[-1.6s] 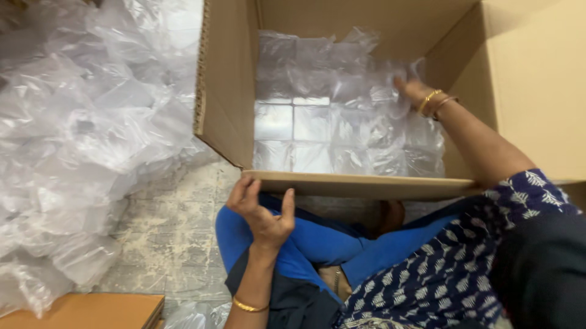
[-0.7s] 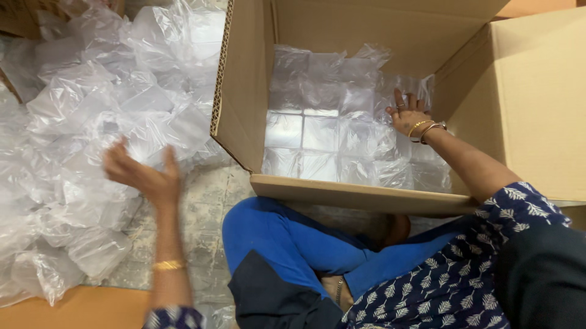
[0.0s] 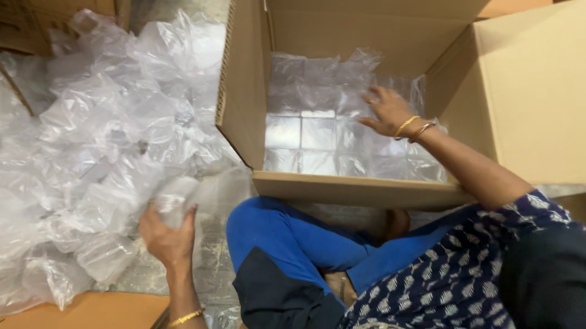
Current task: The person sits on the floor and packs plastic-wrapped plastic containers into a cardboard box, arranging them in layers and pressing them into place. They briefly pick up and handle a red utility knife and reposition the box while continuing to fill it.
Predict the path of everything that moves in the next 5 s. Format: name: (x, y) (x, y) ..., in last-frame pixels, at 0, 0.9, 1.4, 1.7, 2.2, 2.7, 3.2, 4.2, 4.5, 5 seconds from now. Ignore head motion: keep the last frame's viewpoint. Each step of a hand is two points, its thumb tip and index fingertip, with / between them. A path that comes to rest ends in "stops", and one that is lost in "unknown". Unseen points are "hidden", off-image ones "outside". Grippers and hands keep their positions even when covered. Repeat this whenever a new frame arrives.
plastic-wrapped clear container: (179, 199) (383, 47) (390, 77) stops
plastic-wrapped clear container: hidden (215, 238) (280, 233) (291, 207) (388, 91) (426, 109) (418, 107) stops
plastic-wrapped clear container: hidden hidden hidden hidden hidden hidden hidden (285, 205) (305, 189) (329, 186)
left hand: (196, 203)/(156, 196) (211, 228)/(176, 216) (300, 269)/(275, 236) (293, 229)/(257, 205) (346, 176)/(325, 148) (353, 187)/(345, 171) (219, 191)/(183, 184) (294, 219)/(226, 196) (329, 207)/(270, 177) (352, 214)/(292, 172)
right hand: (358, 122)/(359, 97) (406, 53)/(422, 29) (371, 86)/(396, 55) (357, 108)/(368, 106) (379, 94)/(378, 66) (390, 100)/(407, 87) (383, 129)/(402, 95) (331, 189)/(301, 131) (328, 194)/(306, 150) (349, 208)/(324, 157)

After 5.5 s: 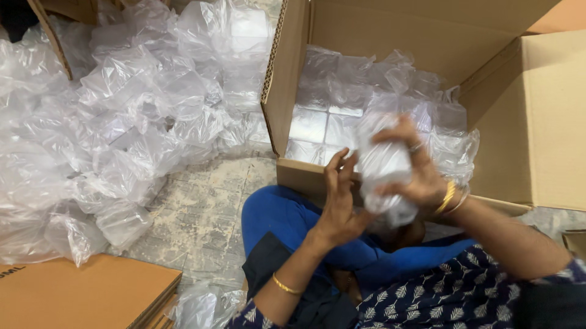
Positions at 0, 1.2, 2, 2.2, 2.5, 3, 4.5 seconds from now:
plastic-wrapped clear container: (386, 166) (462, 84) (460, 85) stops
left hand: (384, 209)/(351, 157) (381, 193)/(368, 174) (381, 192)/(369, 172) (380, 192)/(371, 172) (379, 194)/(369, 174) (375, 183)/(363, 169) (358, 174)/(349, 160)
right hand: (378, 195)/(381, 142) (423, 94)/(439, 68) (424, 97)/(451, 65) (425, 92)/(461, 65) (423, 98)/(452, 68) (415, 120)/(435, 117) (370, 182)/(383, 166)

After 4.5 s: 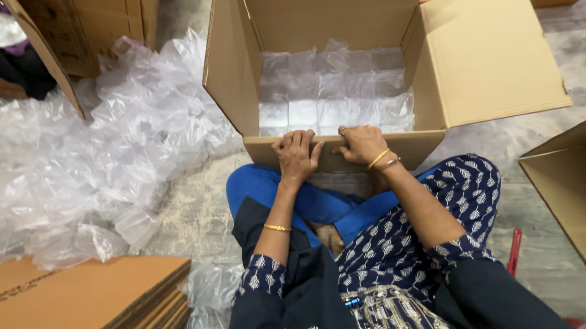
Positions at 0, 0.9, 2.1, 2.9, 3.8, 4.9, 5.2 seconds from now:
large open cardboard box: (335, 82) (337, 81) (333, 87) (333, 89) (341, 94) (347, 108) (340, 113)
left hand: (322, 144)/(312, 134) (322, 145)/(306, 130) (305, 147)/(288, 128) (318, 161)/(313, 143) (370, 172)/(375, 158) (282, 160)/(281, 152) (270, 180)/(275, 170)
right hand: (335, 151)/(344, 136) (332, 146)/(337, 130) (327, 147)/(345, 132) (446, 172)/(460, 155) (476, 235)/(485, 220) (521, 208)/(530, 207) (533, 177)/(548, 174)

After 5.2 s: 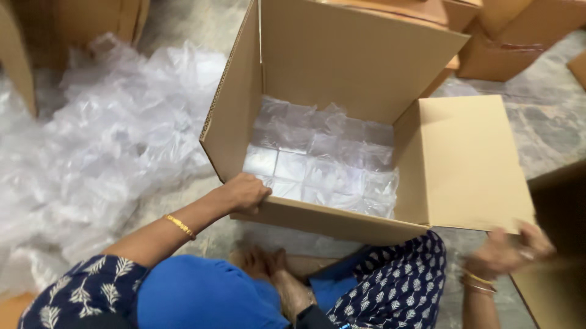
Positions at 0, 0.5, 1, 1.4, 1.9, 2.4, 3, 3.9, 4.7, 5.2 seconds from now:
plastic-wrapped clear container: hidden hidden hidden (124, 186) (170, 147) (257, 184) (254, 192) stops
plastic-wrapped clear container: hidden hidden hidden hidden hidden hidden (119, 187) (121, 187) (280, 174) (280, 173)
left hand: (255, 206)/(261, 196) (288, 216)/(294, 202) (136, 129)/(114, 119) (168, 196)/(129, 163) (179, 193)/(127, 168) (95, 172)/(35, 169) (150, 202)/(93, 185) (123, 177)/(100, 182) (247, 186)/(264, 146) (250, 172)/(263, 153)
right hand: (497, 227)/(510, 227) (355, 205)/(377, 197) (352, 219)/(370, 216) (349, 221)/(366, 217) (310, 236)/(326, 175) (258, 195)/(268, 173) (256, 201)/(263, 178) (257, 193)/(262, 173) (272, 216)/(325, 176) (275, 213)/(311, 167)

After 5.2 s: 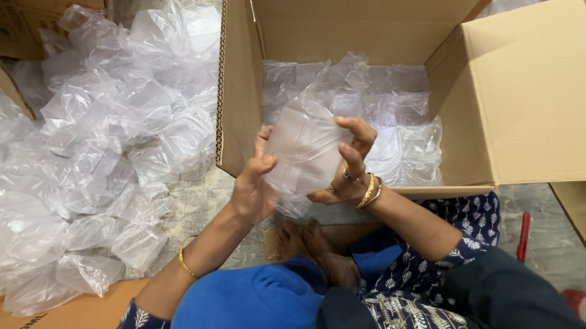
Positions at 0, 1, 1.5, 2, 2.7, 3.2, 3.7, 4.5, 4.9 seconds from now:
plastic-wrapped clear container: (305, 154) (276, 133) (271, 137) (272, 132) stops
plastic-wrapped clear container: hidden (183, 133) (183, 133) (217, 160) (216, 210) stops
plastic-wrapped clear container: hidden hidden hidden (184, 125) (201, 165) (148, 182) (311, 108) (282, 79) (282, 79)
plastic-wrapped clear container: hidden hidden hidden hidden hidden hidden (172, 168) (172, 168) (199, 201)
left hand: (270, 159)/(280, 130) (184, 203)/(201, 157) (186, 144)/(158, 122) (232, 173)/(212, 150) (222, 182)/(199, 155) (142, 193)/(114, 183) (230, 198)/(193, 165) (264, 212)/(230, 181) (231, 201)/(196, 177)
right hand: (305, 198)/(343, 145) (269, 149)/(260, 116) (272, 134)/(267, 116) (275, 143)/(266, 124) (275, 143)/(267, 125) (267, 140)/(263, 106) (300, 163)/(310, 132) (287, 158)/(275, 121) (286, 148)/(278, 125)

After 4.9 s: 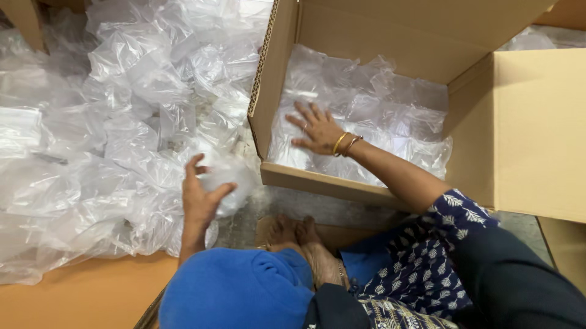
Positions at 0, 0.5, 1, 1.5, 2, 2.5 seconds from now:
plastic-wrapped clear container: (218, 175) (202, 172) (207, 171) (212, 170) (214, 168) (194, 165)
left hand: (232, 185)/(201, 156) (193, 183)/(172, 155) (196, 185)/(178, 157) (194, 186)/(178, 158) (197, 185)/(180, 158) (173, 187)/(154, 160)
right hand: (293, 143)/(289, 119) (294, 128)/(304, 115) (316, 122)/(331, 102) (308, 127)/(314, 94) (294, 133)/(299, 103) (308, 85)/(306, 37)

